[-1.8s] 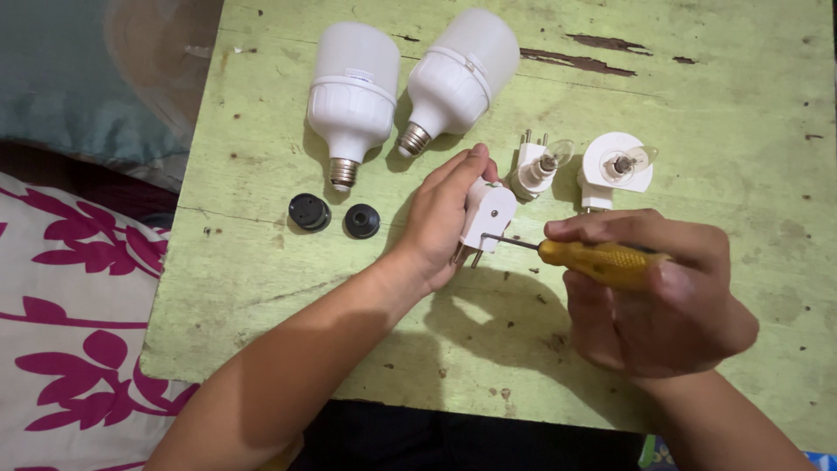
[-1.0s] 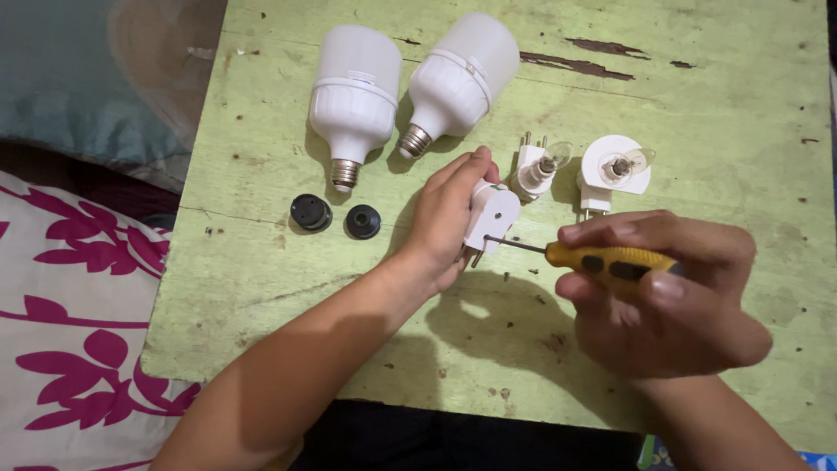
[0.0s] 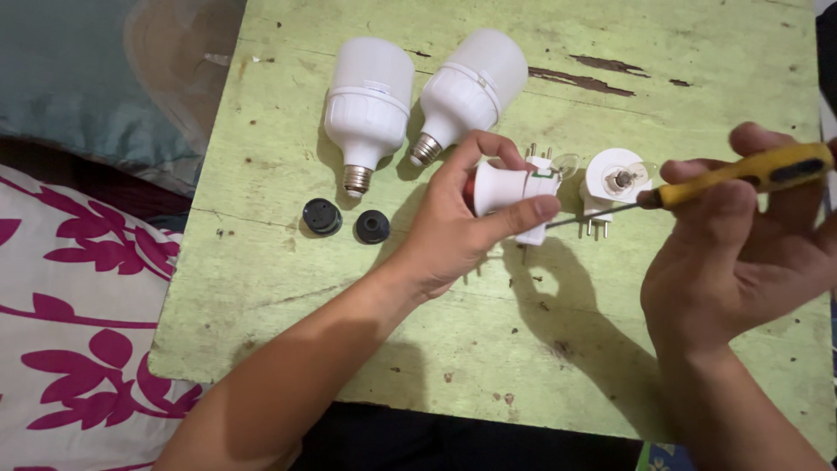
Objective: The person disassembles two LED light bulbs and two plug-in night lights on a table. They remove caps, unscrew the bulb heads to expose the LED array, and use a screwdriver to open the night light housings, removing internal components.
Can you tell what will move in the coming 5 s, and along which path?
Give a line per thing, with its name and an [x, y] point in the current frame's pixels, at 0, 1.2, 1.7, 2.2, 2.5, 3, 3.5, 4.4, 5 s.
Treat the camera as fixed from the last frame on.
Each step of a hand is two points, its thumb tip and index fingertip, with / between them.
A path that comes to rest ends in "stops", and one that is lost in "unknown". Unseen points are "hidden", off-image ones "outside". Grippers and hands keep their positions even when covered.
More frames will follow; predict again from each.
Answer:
yellow-handled screwdriver: [713, 184] [607, 261] [616, 264] [642, 348] [640, 351] [638, 355] [638, 357] hidden hidden
white night light plug base: [538, 205] [580, 234] [597, 244] [638, 284] [636, 284] [639, 289] [641, 290] [595, 265] [599, 267]
white flared socket housing: [498, 190] [526, 222] [520, 222] [519, 245] [520, 245] [519, 246] [516, 241] [512, 232] [505, 227]
left hand: [547, 209]/[525, 167] [534, 198]/[537, 205] [503, 170]/[530, 204] [506, 167]/[543, 228] [511, 166]/[542, 231] [514, 166]/[541, 231] [507, 164]/[538, 224] [503, 164]/[528, 217] [495, 160]/[521, 212]
right hand: [731, 197]/[809, 165] [560, 269]/[572, 213] [609, 262]/[571, 218] [664, 285]/[578, 251] [660, 289]/[577, 255] [666, 298]/[581, 263] [672, 300]/[581, 266] [561, 305]/[578, 251] [614, 266]/[620, 254]

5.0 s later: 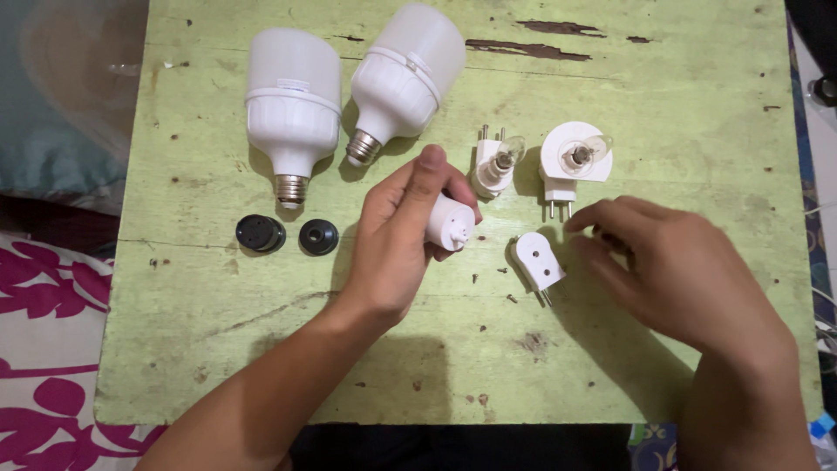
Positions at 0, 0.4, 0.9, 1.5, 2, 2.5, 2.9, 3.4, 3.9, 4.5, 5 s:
yellow-handled screwdriver: hidden [607, 263] [604, 258] [589, 267] [572, 278] [624, 251] [639, 257] [651, 246] [639, 231] [663, 233] [652, 232]
white flared socket housing: [449, 224] [449, 220] [446, 221] [447, 220] [496, 250] [552, 222] [585, 270] [595, 255] [580, 217] [609, 238] [595, 235]
red threaded metal socket shell: hidden hidden hidden hidden hidden [471, 236] [494, 211] [499, 214] [502, 236] [506, 239] [532, 264]
left hand: [427, 153]/[466, 204] [424, 150]/[461, 201] [421, 151]/[459, 200] [421, 151]/[461, 201] [469, 192]/[511, 216] [460, 191]/[514, 184] [496, 239]/[515, 189] [508, 242]/[494, 177] [500, 252]/[515, 209] [503, 243]/[522, 204] [530, 272]/[548, 234]
right hand: [574, 246]/[581, 232] [569, 283]/[574, 261] [572, 268]/[577, 247] [547, 276]/[548, 250] [499, 294]/[518, 216] [565, 261]/[564, 200] [575, 277]/[583, 220] [579, 265]/[589, 208] [574, 248]/[587, 191] [585, 243]/[608, 194] [575, 244]/[597, 194]

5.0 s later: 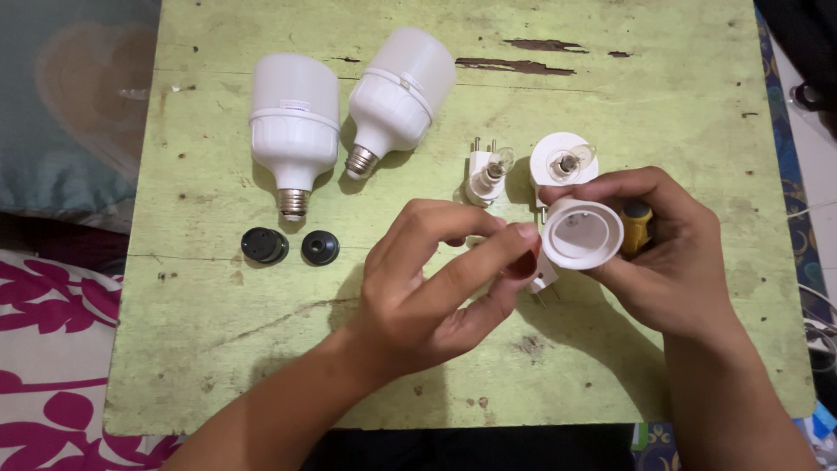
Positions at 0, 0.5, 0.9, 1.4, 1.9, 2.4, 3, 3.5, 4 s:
yellow-handled screwdriver: [636, 229] [629, 229] [646, 229] [639, 236] [625, 241] [586, 258] [469, 233] [611, 245] [553, 288]
white night light plug base: [540, 272] [540, 272] [540, 272] [540, 272] [540, 272] [540, 272] [540, 272] [540, 272] [529, 256]
white flared socket housing: [581, 233] [562, 225] [575, 205] [561, 214] [539, 217] [507, 224] [427, 214] [428, 206] [428, 206]
red threaded metal socket shell: [522, 262] [509, 257] [498, 221] [481, 212] hidden hidden hidden [381, 199] [381, 199]
left hand: [521, 270]/[533, 232] [514, 259]/[526, 222] [506, 245]/[514, 197] [491, 234]/[499, 191] [398, 216]/[395, 199] [389, 219]/[386, 197] [380, 159]/[370, 142] [458, 220]/[464, 193] [451, 301]/[458, 287]
right hand: [564, 243]/[582, 195] [555, 244]/[575, 192] [567, 238]/[590, 183] [563, 244]/[591, 189] [549, 245]/[569, 192] [520, 248]/[534, 196] [440, 231]/[452, 204] [565, 243]/[579, 224] [512, 317]/[514, 281]

